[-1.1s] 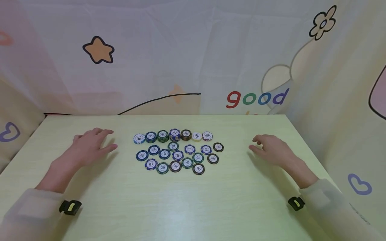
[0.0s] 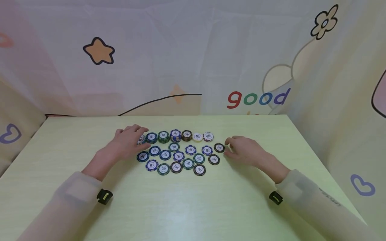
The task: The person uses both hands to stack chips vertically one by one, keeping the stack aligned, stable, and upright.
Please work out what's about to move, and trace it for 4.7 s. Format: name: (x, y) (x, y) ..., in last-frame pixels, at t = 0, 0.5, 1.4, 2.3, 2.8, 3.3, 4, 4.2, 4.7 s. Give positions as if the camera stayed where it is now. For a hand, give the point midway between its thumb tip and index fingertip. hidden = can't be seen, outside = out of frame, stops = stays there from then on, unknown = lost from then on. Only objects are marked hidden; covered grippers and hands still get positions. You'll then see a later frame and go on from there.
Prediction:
black poker chip: (219, 148) (219, 148) (219, 147) (219, 148) (219, 145) (208, 141) (192, 136) (190, 136) (188, 135)
left hand: (153, 136) (165, 134) (181, 133) (186, 135) stops
right hand: (225, 148) (220, 147) (219, 147) (220, 148) (219, 146) (209, 142) (194, 137) (193, 137) (191, 136)

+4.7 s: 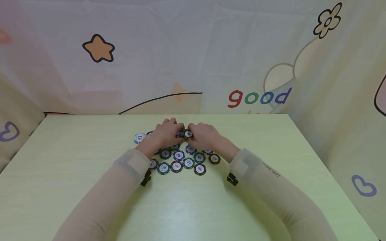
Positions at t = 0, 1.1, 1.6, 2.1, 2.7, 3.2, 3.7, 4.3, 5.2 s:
black poker chip: (214, 159) (214, 159) (214, 159) (214, 159) (214, 159) (214, 159) (214, 158) (211, 150) (195, 139)
right hand: (191, 135) (191, 134) (194, 134) (203, 141) (214, 156) (215, 159) (216, 158) (212, 152) (198, 140)

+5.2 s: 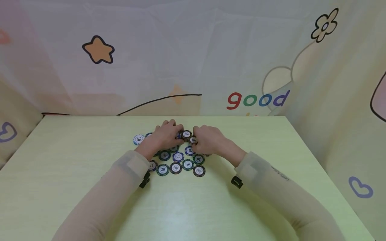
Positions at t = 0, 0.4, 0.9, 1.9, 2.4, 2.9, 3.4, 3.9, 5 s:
black poker chip: (194, 140) (190, 136) (188, 135) stops
right hand: (197, 142) (194, 138) (192, 136) (192, 135) (192, 135) (193, 135) (199, 156) (198, 169) (200, 168)

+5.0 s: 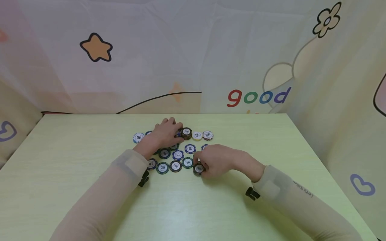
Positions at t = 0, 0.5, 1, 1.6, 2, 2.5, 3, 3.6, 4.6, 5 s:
black poker chip: (199, 168) (194, 148) (191, 135) (189, 133) stops
right hand: (200, 167) (195, 148) (193, 136) (190, 134) (192, 132) (193, 134) (192, 133) (191, 133) (205, 144) (205, 146)

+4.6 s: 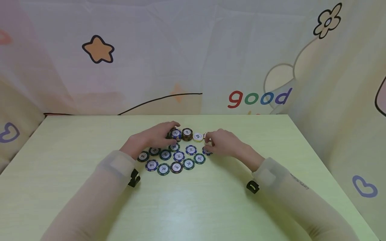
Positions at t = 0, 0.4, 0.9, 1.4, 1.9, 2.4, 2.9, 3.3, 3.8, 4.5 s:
purple poker chip: (207, 151) (207, 151) (207, 150) (208, 150) (206, 147) (193, 140) (182, 137) (178, 136) stops
left hand: (181, 132) (179, 135) (176, 135) stops
right hand: (205, 145) (206, 147) (208, 150) (208, 150) (206, 147) (194, 140) (185, 137) (181, 137) stops

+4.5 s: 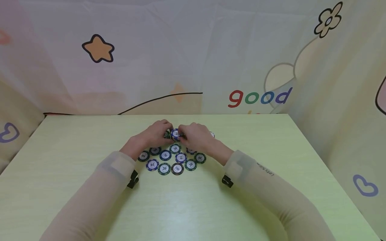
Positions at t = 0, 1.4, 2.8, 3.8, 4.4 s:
purple poker chip: (191, 152) (191, 152) (191, 149) (177, 136) (177, 133)
right hand: (181, 136) (185, 138) (192, 149) (181, 138) (179, 134)

